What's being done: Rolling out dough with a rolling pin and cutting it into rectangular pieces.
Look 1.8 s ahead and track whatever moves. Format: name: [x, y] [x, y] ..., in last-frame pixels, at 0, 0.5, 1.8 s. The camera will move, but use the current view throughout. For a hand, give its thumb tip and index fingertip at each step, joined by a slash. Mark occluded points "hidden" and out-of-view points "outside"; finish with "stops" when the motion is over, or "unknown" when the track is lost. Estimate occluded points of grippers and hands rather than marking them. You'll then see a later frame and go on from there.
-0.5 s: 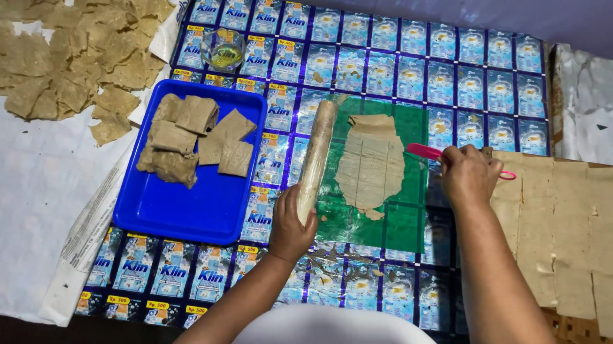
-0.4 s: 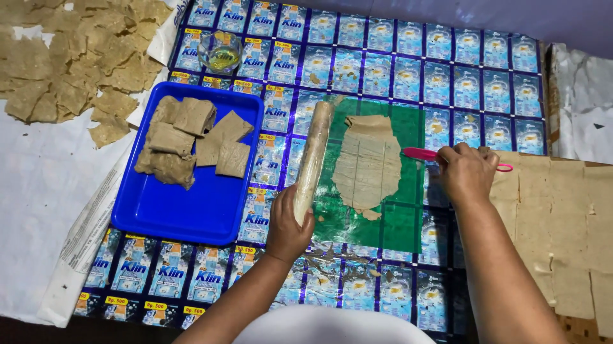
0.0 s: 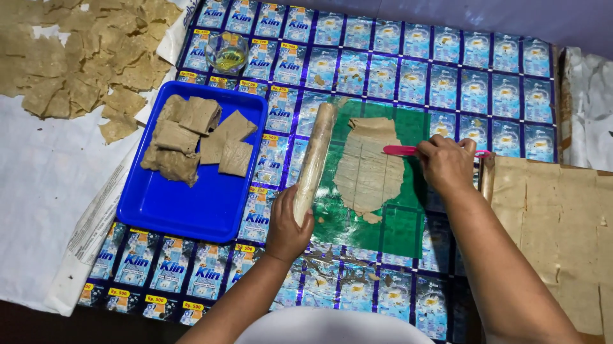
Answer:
pink plastic knife: [434, 152] [405, 145] [401, 158]
right hand: [422, 156]/[423, 157] [393, 151]/[396, 150] [393, 162]/[394, 160]

